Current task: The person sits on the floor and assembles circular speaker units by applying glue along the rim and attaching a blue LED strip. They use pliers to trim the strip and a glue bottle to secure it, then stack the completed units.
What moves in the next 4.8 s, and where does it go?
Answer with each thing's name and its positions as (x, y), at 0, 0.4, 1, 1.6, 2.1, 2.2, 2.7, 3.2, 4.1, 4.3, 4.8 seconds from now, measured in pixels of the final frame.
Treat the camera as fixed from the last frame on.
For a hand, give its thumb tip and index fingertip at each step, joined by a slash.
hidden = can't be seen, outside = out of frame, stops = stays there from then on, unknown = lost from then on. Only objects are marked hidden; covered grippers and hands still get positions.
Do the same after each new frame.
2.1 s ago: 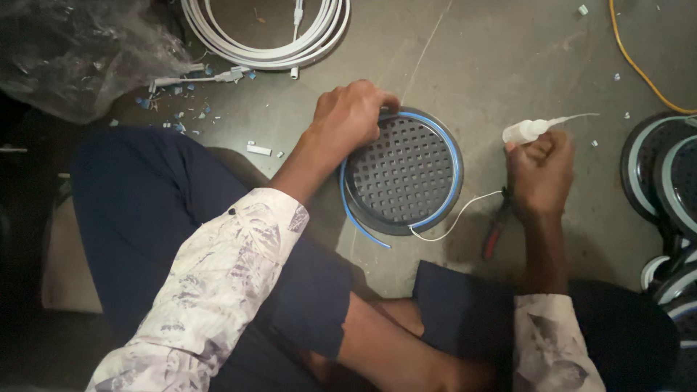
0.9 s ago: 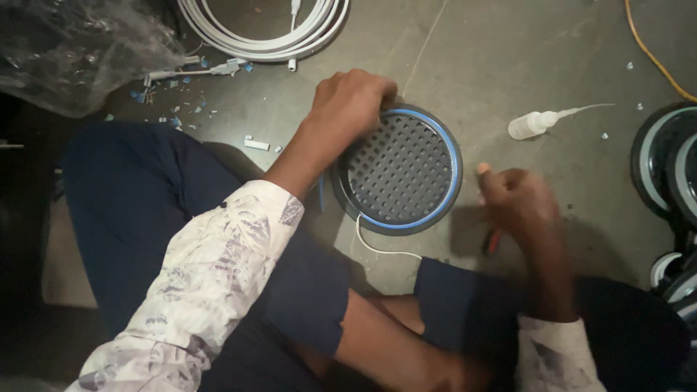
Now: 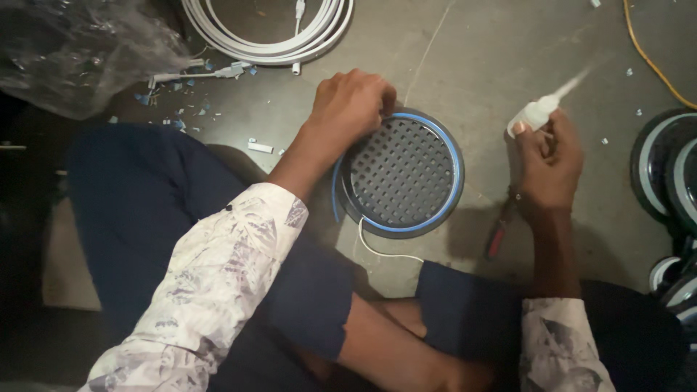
white glue bottle with long nozzle: (534, 115) (482, 129) (479, 132) (489, 131) (538, 127) (531, 132) (530, 132) (530, 132) (530, 132) (533, 134) (536, 123)
left hand: (377, 110)/(389, 107) (379, 114)/(387, 107) (378, 112)/(386, 108) (378, 111)/(386, 108) (380, 114)/(384, 109) (378, 113)/(385, 110) (374, 116)/(387, 110) (375, 137)/(386, 111) (375, 118)/(402, 102) (374, 121)/(402, 102) (378, 111)/(402, 100)
right hand: (520, 128)/(527, 118) (485, 144)/(490, 118) (484, 146)/(487, 128) (493, 147)/(501, 129) (530, 133)/(554, 129) (522, 141)/(544, 135) (506, 154)/(522, 169) (456, 169)/(470, 182) (531, 167)/(545, 173) (525, 147)/(548, 131) (523, 131)/(530, 127)

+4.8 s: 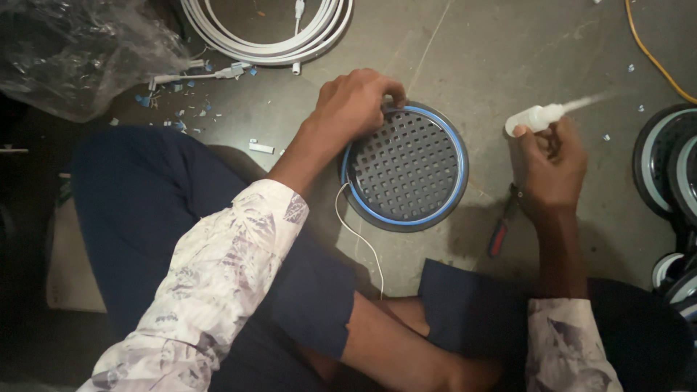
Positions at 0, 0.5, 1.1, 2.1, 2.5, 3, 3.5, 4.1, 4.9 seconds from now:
white glue bottle with long nozzle: (534, 119) (488, 125) (485, 128) (545, 122) (533, 131) stops
right hand: (521, 127)/(528, 124) (492, 139)/(499, 121) (491, 144)/(494, 127) (533, 135)/(554, 125) (518, 141)/(545, 128) (498, 168)/(536, 159) (482, 173)/(505, 172) stops

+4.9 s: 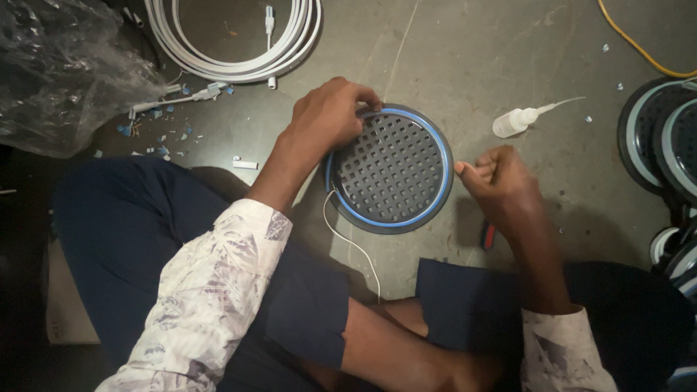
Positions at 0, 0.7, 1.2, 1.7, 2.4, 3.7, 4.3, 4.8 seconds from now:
red-handled pliers: (491, 229) (491, 229) (491, 229) (491, 229) (491, 229) (496, 207) (409, 175) (387, 153)
left hand: (354, 123)/(375, 106) (354, 111)/(354, 102) (370, 106)/(367, 101) (382, 81)/(367, 102) (369, 111)/(366, 105) (368, 115)/(366, 110) (367, 117)/(364, 116) (366, 116)/(365, 116)
right hand: (460, 170)/(484, 167) (446, 177)/(467, 192) (435, 194)/(451, 229) (432, 199)/(445, 224) (446, 163)/(443, 143) (487, 226)/(516, 195) (419, 167)/(401, 168) (385, 148)/(380, 161)

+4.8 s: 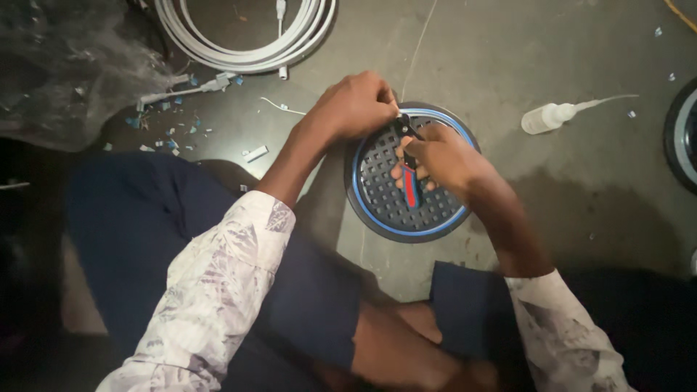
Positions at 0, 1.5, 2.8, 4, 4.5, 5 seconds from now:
red-handled pliers: (411, 156) (418, 127) (429, 130) (427, 134) (478, 132) (493, 178)
left hand: (390, 110)/(388, 110) (400, 117)/(384, 127) (410, 119)/(396, 131) (407, 128)/(398, 136) (392, 66)/(385, 66) (384, 105)/(399, 99)
right hand: (408, 145)/(402, 157) (405, 141)/(422, 159) (408, 137)/(409, 155) (409, 157)/(425, 179) (457, 148)/(473, 162) (467, 137)/(476, 115)

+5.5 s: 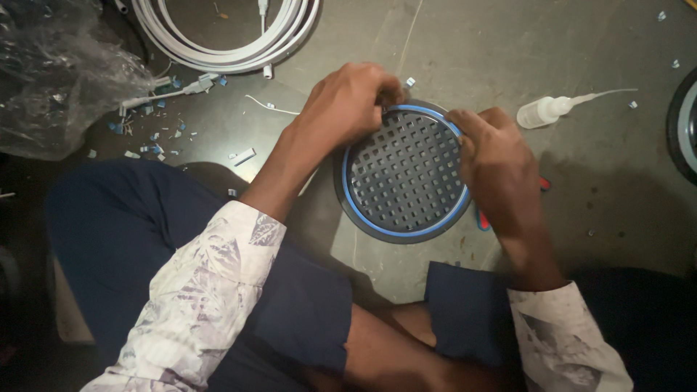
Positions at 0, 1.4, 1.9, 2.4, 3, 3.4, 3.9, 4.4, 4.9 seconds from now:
white glue bottle with long nozzle: (542, 111) (552, 114) (564, 110) (502, 154) (478, 135) (477, 134) (498, 141) (516, 150) (515, 148)
left hand: (375, 108)/(397, 98) (372, 113)/(399, 104) (367, 119)/(397, 106) stops
right hand: (465, 136)/(450, 113) (536, 123)/(581, 92) (547, 125)/(558, 99) (493, 162)/(507, 132) (487, 144)/(493, 126) (489, 140)/(492, 123) (503, 151)/(511, 125) (519, 160)/(528, 142) (525, 157)/(531, 140)

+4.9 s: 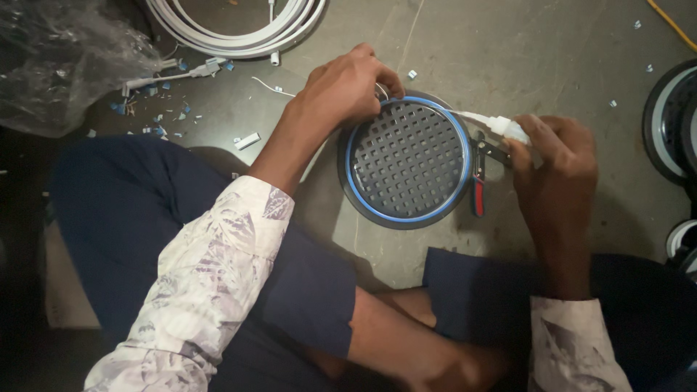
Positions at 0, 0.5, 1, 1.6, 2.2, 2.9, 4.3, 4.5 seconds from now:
white glue bottle with long nozzle: (511, 130) (539, 130) (541, 136) (539, 133) (540, 133) (554, 101) (542, 97) (542, 97)
red-handled pliers: (488, 164) (488, 164) (488, 164) (488, 164) (488, 164) (488, 164) outside outside
left hand: (367, 104)/(396, 95) (368, 102)/(397, 97) (368, 107)/(398, 95) (369, 105)/(399, 95) (368, 105)/(400, 95) (374, 105)/(399, 95) (380, 101)/(403, 94) (373, 100)/(403, 87)
right hand: (518, 142)/(524, 126) (536, 142)/(548, 121) (533, 148)/(545, 133) (535, 143)/(545, 130) (528, 140)/(544, 131) (546, 107)/(569, 86) outside outside

